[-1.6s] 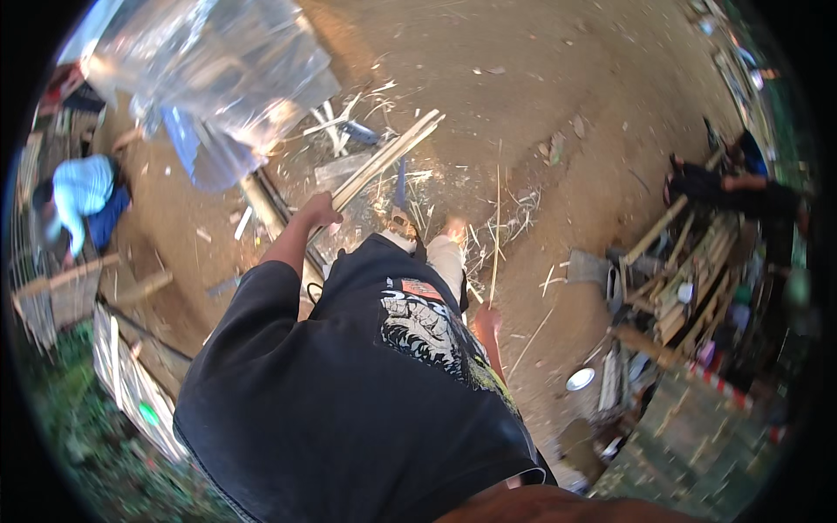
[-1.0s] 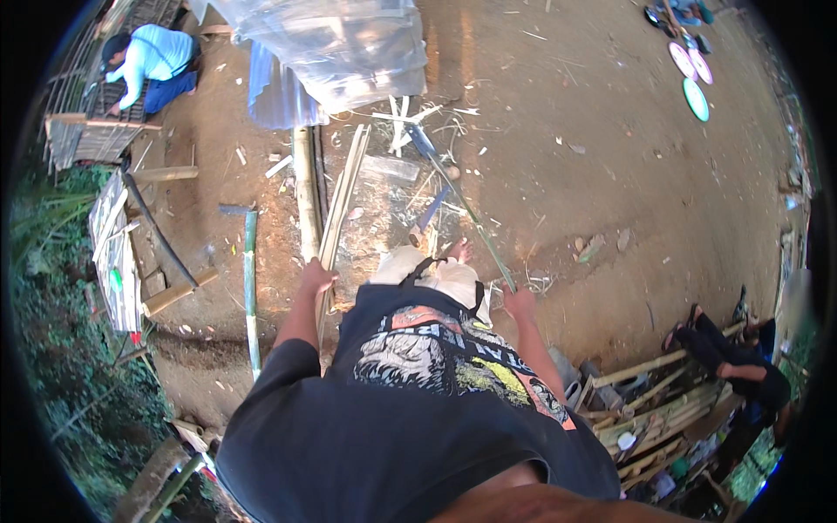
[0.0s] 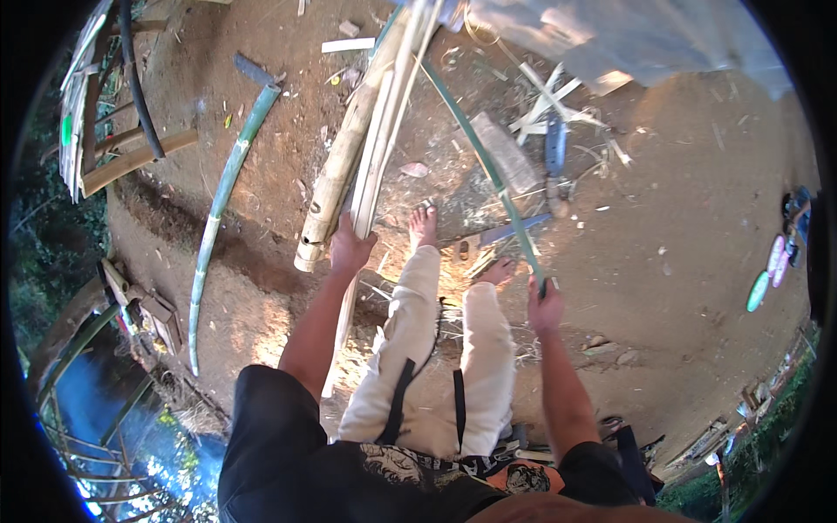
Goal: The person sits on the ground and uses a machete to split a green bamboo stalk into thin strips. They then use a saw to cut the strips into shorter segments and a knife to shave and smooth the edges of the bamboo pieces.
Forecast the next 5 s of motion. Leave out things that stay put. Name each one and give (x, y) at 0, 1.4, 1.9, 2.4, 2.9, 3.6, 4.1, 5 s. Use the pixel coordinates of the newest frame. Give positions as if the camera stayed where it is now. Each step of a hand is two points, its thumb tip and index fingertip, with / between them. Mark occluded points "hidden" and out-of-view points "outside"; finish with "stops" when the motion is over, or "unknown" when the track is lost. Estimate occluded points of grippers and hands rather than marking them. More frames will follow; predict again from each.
bundle of split bamboo strips: (369, 183) (332, 161) (381, 155) stops
long green bamboo strip: (489, 167) (437, 115) (450, 140) (450, 140) (458, 137) stops
shorter green bamboo strip: hidden hidden (294, 103) (427, 145) (466, 151) (464, 139) (470, 147) (477, 152)
left hand: (373, 235)/(349, 214) (315, 118)/(305, 127) (309, 109)/(319, 123) (428, 143)/(446, 141) (459, 144)/(458, 142) (447, 124)/(441, 125) (436, 116)/(447, 117) (410, 93)/(419, 95)
right hand: (532, 279)/(541, 292) (505, 156)/(512, 145) (448, 202)/(449, 193) (468, 184)/(470, 170) (520, 189)/(526, 176) (526, 187)/(531, 173) (517, 198)/(522, 185) (519, 212)/(525, 196)

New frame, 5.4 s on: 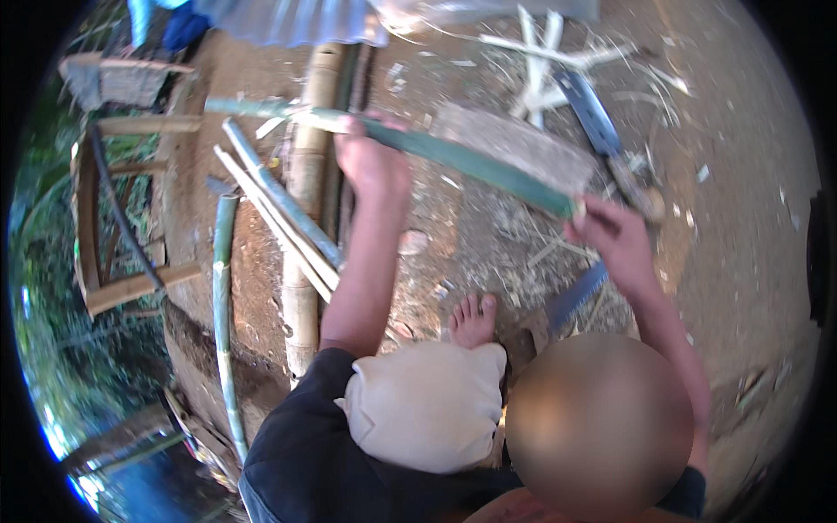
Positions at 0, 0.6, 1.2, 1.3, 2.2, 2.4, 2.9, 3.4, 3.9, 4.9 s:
long green bamboo strip: (392, 136) (408, 84) (613, 85) (609, 110) (547, 152) (537, 151) (554, 154) (570, 155) (561, 155) (521, 150)
shorter green bamboo strip: (432, 149) (423, 115) (565, 111) (557, 132) (481, 133) (476, 129) (491, 123) (518, 133) (497, 133) (491, 132)
left hand: (341, 121)/(360, 117) (441, 133)/(451, 127) (525, 151)/(521, 157) (520, 152)/(517, 165) (562, 173)/(546, 151) (567, 178)/(550, 155) (579, 180)/(560, 158) (407, 97)/(396, 95) (384, 131)/(408, 104) (377, 114)/(386, 102)
right hand: (579, 220)/(572, 198) (537, 246)/(534, 231) (592, 101)/(570, 96) (585, 123)/(567, 114) (595, 176)/(596, 199) (608, 178)/(634, 178) (603, 189)/(593, 163) (618, 181)/(604, 155) (614, 182)/(604, 158) (626, 194)/(614, 166)

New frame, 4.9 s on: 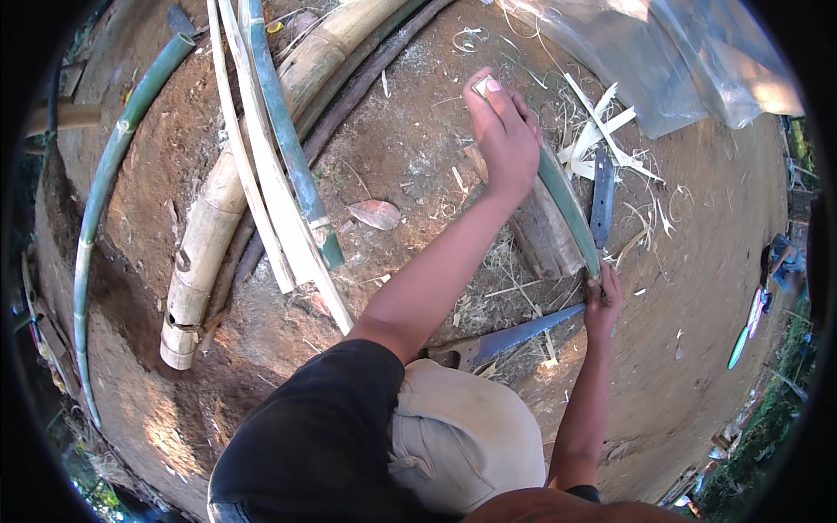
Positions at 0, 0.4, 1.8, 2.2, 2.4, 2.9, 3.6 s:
long green bamboo strip: (573, 216) (591, 231) (555, 231) (575, 248) (578, 243) (570, 228) (580, 232)
shorter green bamboo strip: (552, 177) (582, 208) (521, 182) (552, 212) (550, 198) (536, 180) (543, 185)
hand saw with wooden handle: (500, 343) (500, 343) (500, 343) (500, 343) (500, 343) (500, 343) (470, 426)
left hand: (496, 83)/(503, 75) (534, 99)/(541, 80) (392, 54)/(397, 43) (503, 82)/(486, 59) (600, 249)/(595, 236) (598, 252)/(586, 239) (598, 249)/(587, 235)
right hand: (595, 283)/(602, 259) (605, 297)/(614, 278) (586, 276)/(594, 257) (579, 272)/(587, 254) (584, 265)/(595, 249) (541, 323)/(553, 323) (445, 440)/(459, 442)

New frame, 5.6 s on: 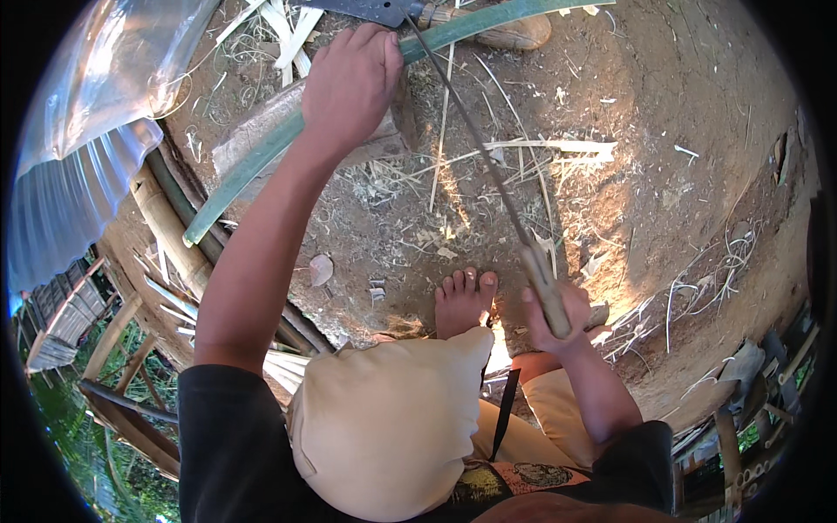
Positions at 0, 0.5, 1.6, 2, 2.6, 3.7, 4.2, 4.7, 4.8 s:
long green bamboo strip: (366, 72) (362, 71) (359, 70) (380, 58) (384, 52) (356, 73) (345, 84) (352, 90) (365, 92)
shorter green bamboo strip: (275, 141) (273, 141) (277, 143) (280, 148) (275, 150) (212, 115) stops
hand saw with wooden handle: (504, 196) (484, 129) (480, 151) (462, 127) (455, 121) (449, 111) (441, 137) (425, 141) (424, 143)
left hand: (391, 38)/(382, 41) (390, 37)/(383, 38) (388, 35)/(382, 39) (390, 36)/(382, 38) (387, 37)/(378, 44) (358, 76)/(344, 43) (335, 97)/(333, 69) (337, 73)/(334, 59) (348, 67)/(344, 73)
right hand: (529, 273)/(525, 266) (497, 221)/(498, 220) (494, 232)/(496, 233) (482, 216)/(482, 216) (465, 199)/(469, 210) (442, 201)/(449, 219) (438, 222)/(446, 241) (425, 238)/(432, 252) (422, 242)/(428, 256)

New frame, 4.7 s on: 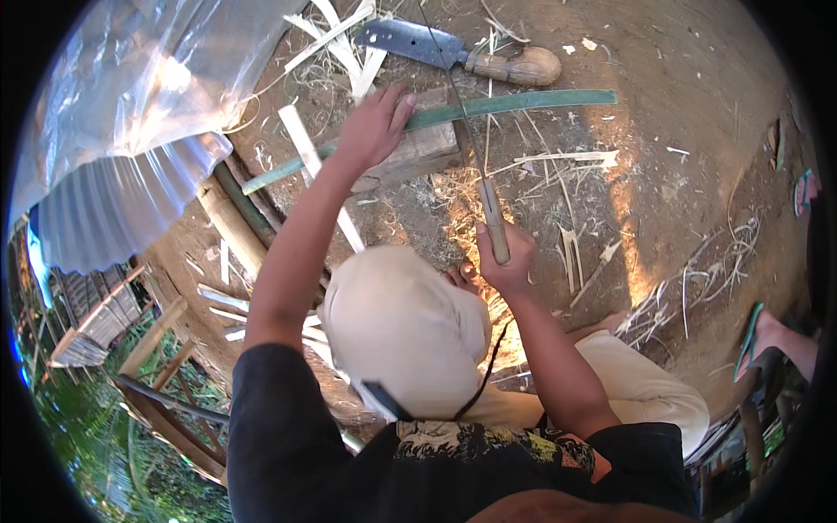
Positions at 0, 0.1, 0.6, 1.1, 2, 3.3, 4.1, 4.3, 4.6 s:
long green bamboo strip: (421, 118) (428, 119) (436, 112) (445, 119) (438, 126) (429, 133) (434, 126) stops
hand saw with wooden handle: (476, 157) (476, 157) (469, 141) (464, 131) (488, 187) (494, 222) (490, 181) (481, 157) (478, 137)
left hand: (411, 105)/(404, 93) (416, 100)/(409, 103) (423, 93)/(414, 94) (421, 90)/(416, 100) (426, 94)/(422, 102) (421, 95)/(418, 102) (423, 93)/(420, 100) stops
right hand: (482, 227)/(486, 239) (480, 230)/(483, 241) (485, 217)/(487, 225) (470, 226)/(481, 232) (484, 238)/(500, 263) (477, 242)/(498, 240) (481, 236)/(498, 235) (480, 207)/(496, 218) (475, 192)/(495, 208)

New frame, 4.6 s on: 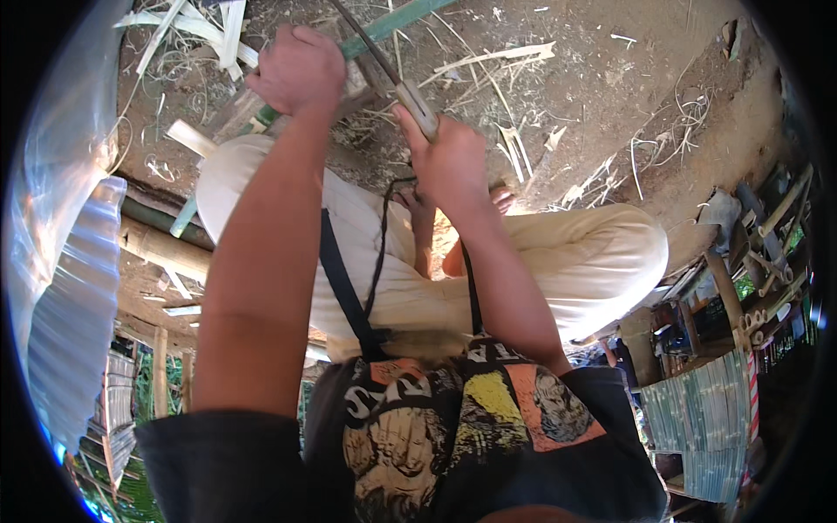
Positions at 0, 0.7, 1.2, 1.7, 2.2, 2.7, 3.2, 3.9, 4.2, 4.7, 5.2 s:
long green bamboo strip: (327, 63) (372, 55) (363, 37) (367, 38) (423, 140) outside hidden outside (286, 393) (150, 258) (292, 243)
hand saw with wooden handle: (390, 72) (460, 48) (467, 30) (488, 38) (500, 51) stops
left hand: (303, 29)/(300, 38) (302, 33)/(283, 36) (304, 9)/outside (324, 7)/outside (124, 64)/outside outside unknown
right hand: (402, 131)/(428, 135) (440, 117)/(461, 114) (435, 98)/(447, 84) (451, 107)/(456, 89) (517, 243)/(571, 193) outside (538, 501)/(558, 474) outside (466, 487)/(496, 391) (499, 169)/(517, 94) (358, 95)/(307, 70)

